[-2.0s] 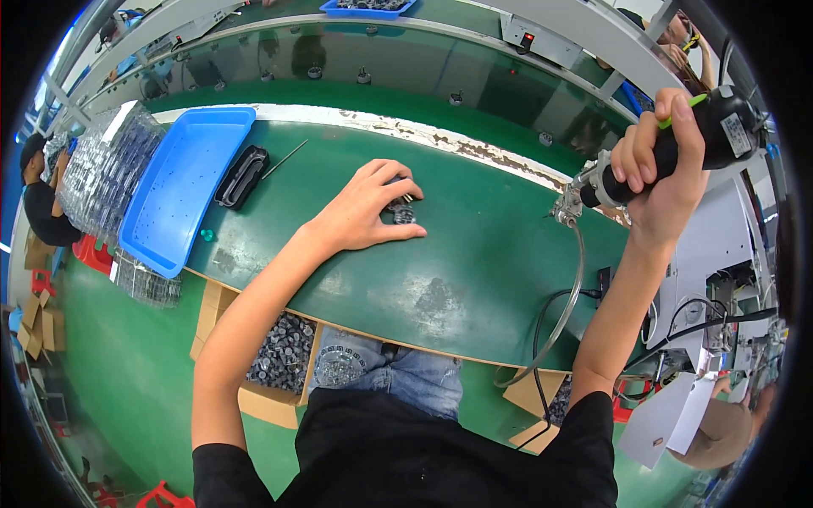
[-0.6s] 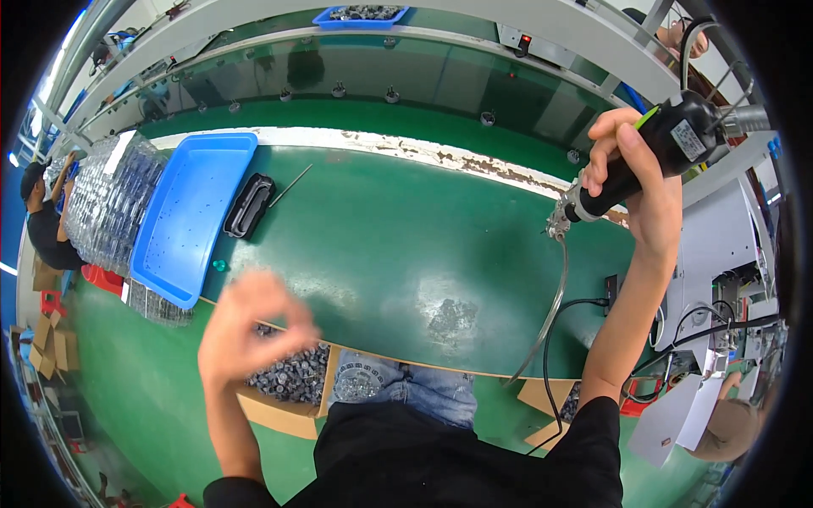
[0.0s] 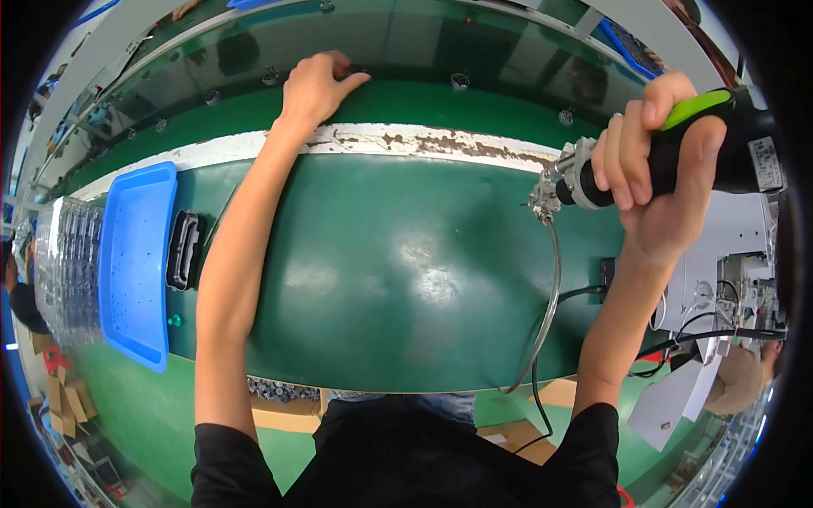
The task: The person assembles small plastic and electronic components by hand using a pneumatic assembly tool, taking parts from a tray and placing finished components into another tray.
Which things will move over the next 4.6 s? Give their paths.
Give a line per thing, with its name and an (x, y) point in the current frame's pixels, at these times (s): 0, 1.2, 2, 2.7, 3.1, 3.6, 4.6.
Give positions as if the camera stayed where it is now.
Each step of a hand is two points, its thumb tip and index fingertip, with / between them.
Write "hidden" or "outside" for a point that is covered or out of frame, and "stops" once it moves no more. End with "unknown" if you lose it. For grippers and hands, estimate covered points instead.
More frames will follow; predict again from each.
black pneumatic screwdriver with green lever: (661, 163) (579, 182) (586, 183) (563, 170) (593, 133) (603, 144) (586, 166)
small round electronic component: (347, 70) (484, 222) stops
left hand: (372, 80)/(350, 74) (474, 236)/(484, 215) (474, 235)/(480, 216) (472, 236)/(476, 218) stops
right hand: (730, 136)/(647, 111) (690, 145)/(620, 125) (709, 182)/(622, 120) (678, 130)/(605, 104) (592, 62)/(554, 88) (532, 97)/(547, 117) (668, 88)/(592, 101)

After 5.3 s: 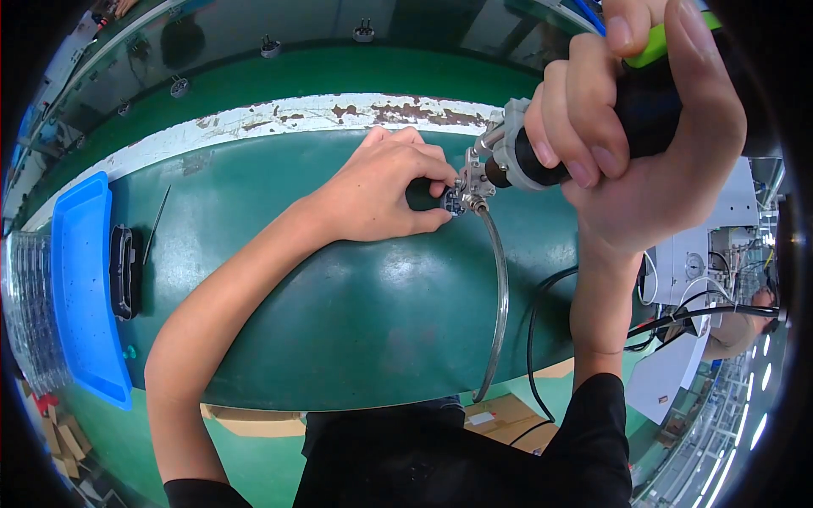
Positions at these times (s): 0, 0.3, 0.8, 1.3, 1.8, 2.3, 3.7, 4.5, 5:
black pneumatic screwdriver with green lever: (610, 121) (596, 122) (574, 122) (652, 166) (588, 140) (578, 122) (601, 127) (662, 188) (594, 138)
small round electronic component: (452, 201) (449, 197) (454, 203) (431, 198) (431, 199) (426, 198) (380, 331) stops
small round electronic component: (269, 48) (269, 48) (269, 48) (269, 48) (269, 48) (269, 48) (432, 199) (422, 193) (428, 191)
left hand: (437, 219)/(440, 197) (434, 218)/(441, 190) (438, 215)/(443, 187) (437, 214)/(422, 184) (441, 214)/(419, 182) (440, 213)/(417, 180) (433, 216)/(448, 181) (433, 210)/(428, 177) (436, 209)/(427, 177)

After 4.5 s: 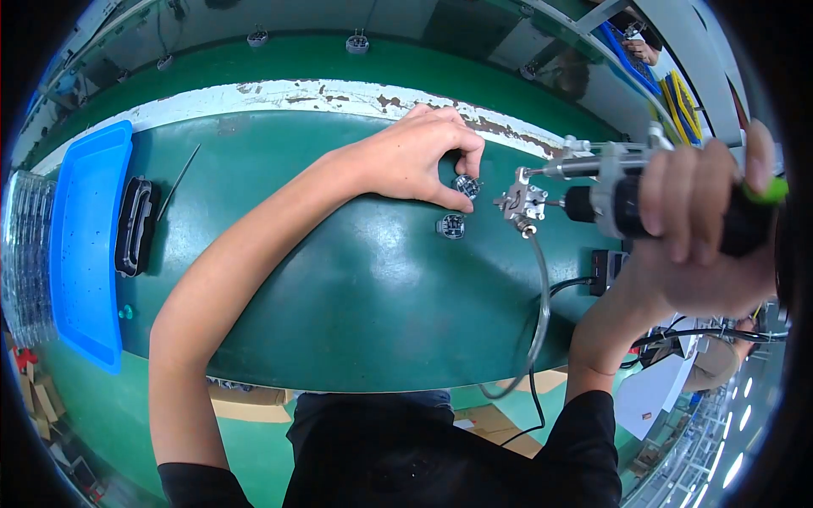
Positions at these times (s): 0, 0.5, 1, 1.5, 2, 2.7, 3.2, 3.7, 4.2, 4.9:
black pneumatic screwdriver with green lever: (673, 206) (625, 160) (616, 139) (688, 181) (678, 182) (611, 165) (690, 211) (633, 171) (614, 159) (714, 160)
small round electronic component: (466, 187) (467, 187) (463, 187) (357, 255) stops
small round electronic component: (357, 43) (357, 43) (357, 43) (357, 43) (481, 197) (475, 209) (467, 201) (464, 200) (465, 199) (429, 246)
small round electronic component: (258, 38) (258, 38) (258, 38) (258, 38) (258, 38) (258, 38) (258, 38) (258, 38) (258, 38) (418, 42)
left hand: (460, 208)/(459, 177) (462, 208)/(458, 176) (460, 205)/(456, 172) (407, 92)/(387, 55) (468, 207)/(474, 178) (461, 230)/(455, 195) (463, 227)/(451, 188) (464, 222)/(451, 182) (465, 221)/(450, 183) (429, 59)/(401, 38)

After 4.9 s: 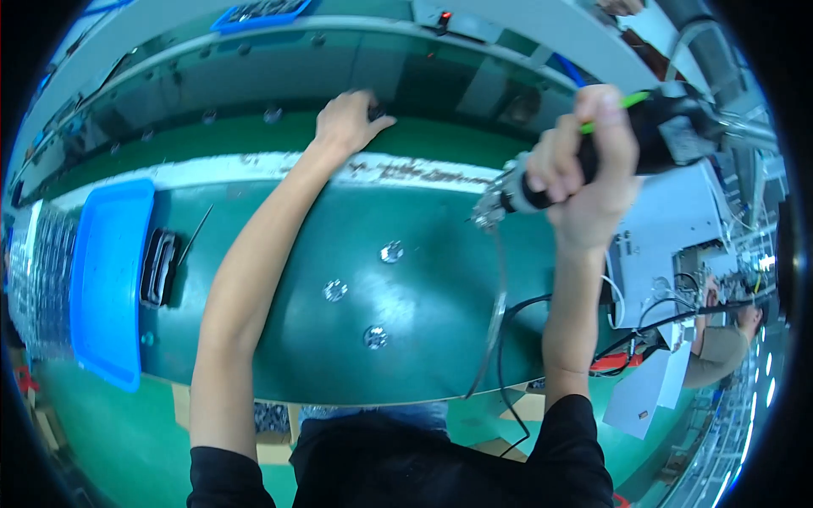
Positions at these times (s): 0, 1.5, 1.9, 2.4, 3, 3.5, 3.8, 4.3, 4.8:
black pneumatic screwdriver with green lever: (597, 152) (513, 174) (518, 193) (520, 194) (616, 197) (614, 169) (607, 162) (626, 162) (611, 185)
small round electronic component: (375, 112) (423, 239) (419, 235) (422, 237) (387, 256) stops
small round electronic component: (272, 114) (272, 114) (272, 114) (272, 114) (272, 114) (272, 114) (272, 114) (272, 114) (433, 194)
left hand: (388, 123)/(365, 106) (428, 264)/(416, 234) (426, 262)/(408, 226) (426, 262)/(407, 227) (388, 262)/(399, 217) outside (501, 493)/(504, 486) (366, 130)/(339, 104) (434, 216)/(433, 188)
right hand: (612, 90)/(573, 103) (592, 106)/(532, 125) (608, 127)/(545, 138) (600, 132)/(549, 143) (723, 162)/(680, 142) (672, 119)/(644, 97) (670, 105)/(643, 97) (692, 120)/(654, 114) (702, 139)/(654, 120)

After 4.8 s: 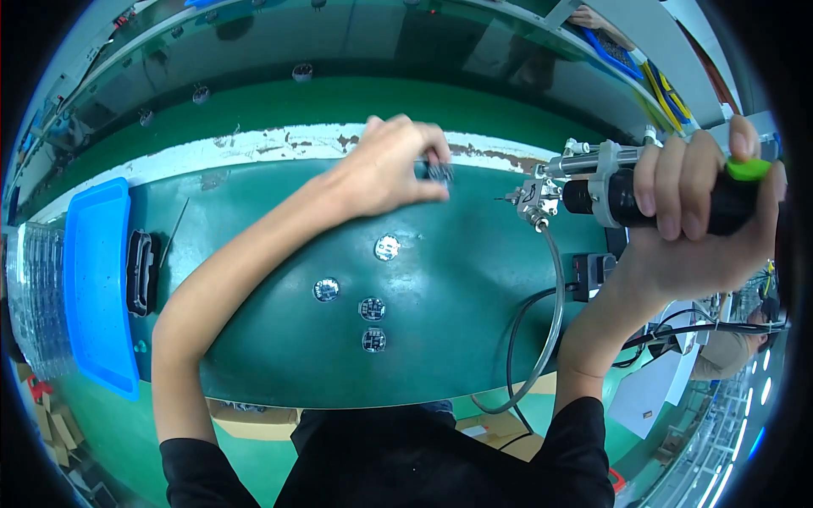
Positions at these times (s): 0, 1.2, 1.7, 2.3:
black pneumatic screwdriver with green lever: (667, 197) (531, 153) (567, 191) (562, 181)
small round electronic component: (438, 173) (445, 214) stops
left hand: (439, 195)/(438, 161) (437, 239)/(440, 203) stops

